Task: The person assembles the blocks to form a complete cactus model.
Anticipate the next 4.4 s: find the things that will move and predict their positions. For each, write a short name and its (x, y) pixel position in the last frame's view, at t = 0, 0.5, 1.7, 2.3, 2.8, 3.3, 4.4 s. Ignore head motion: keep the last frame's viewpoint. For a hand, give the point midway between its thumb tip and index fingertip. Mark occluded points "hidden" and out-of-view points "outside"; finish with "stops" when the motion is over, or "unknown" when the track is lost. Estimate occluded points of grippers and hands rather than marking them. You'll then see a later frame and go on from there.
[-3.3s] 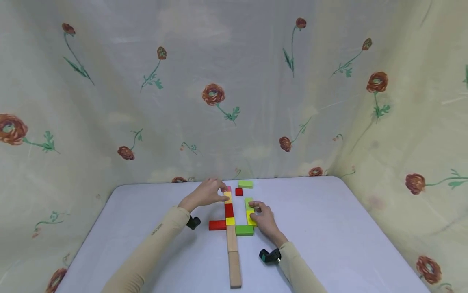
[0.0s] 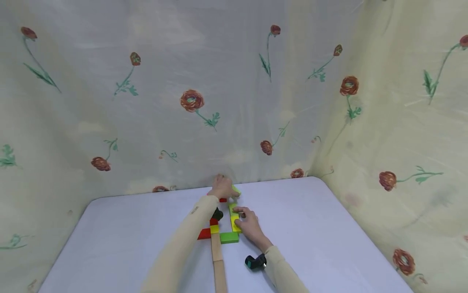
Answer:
light green rectangular block: (235, 190) (214, 193) (189, 219) (190, 220) (190, 222) stops
left hand: (239, 190) (221, 189) (198, 214) (198, 217) (199, 216) (217, 189) (229, 194)

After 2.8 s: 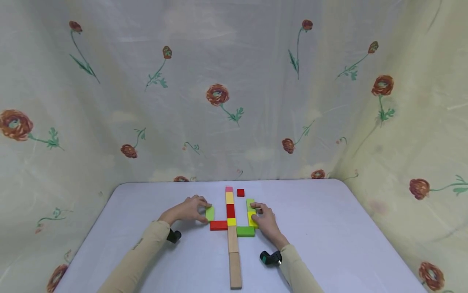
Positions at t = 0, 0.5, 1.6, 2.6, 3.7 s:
left hand: (217, 208) (236, 184) (247, 190) (242, 186) unknown

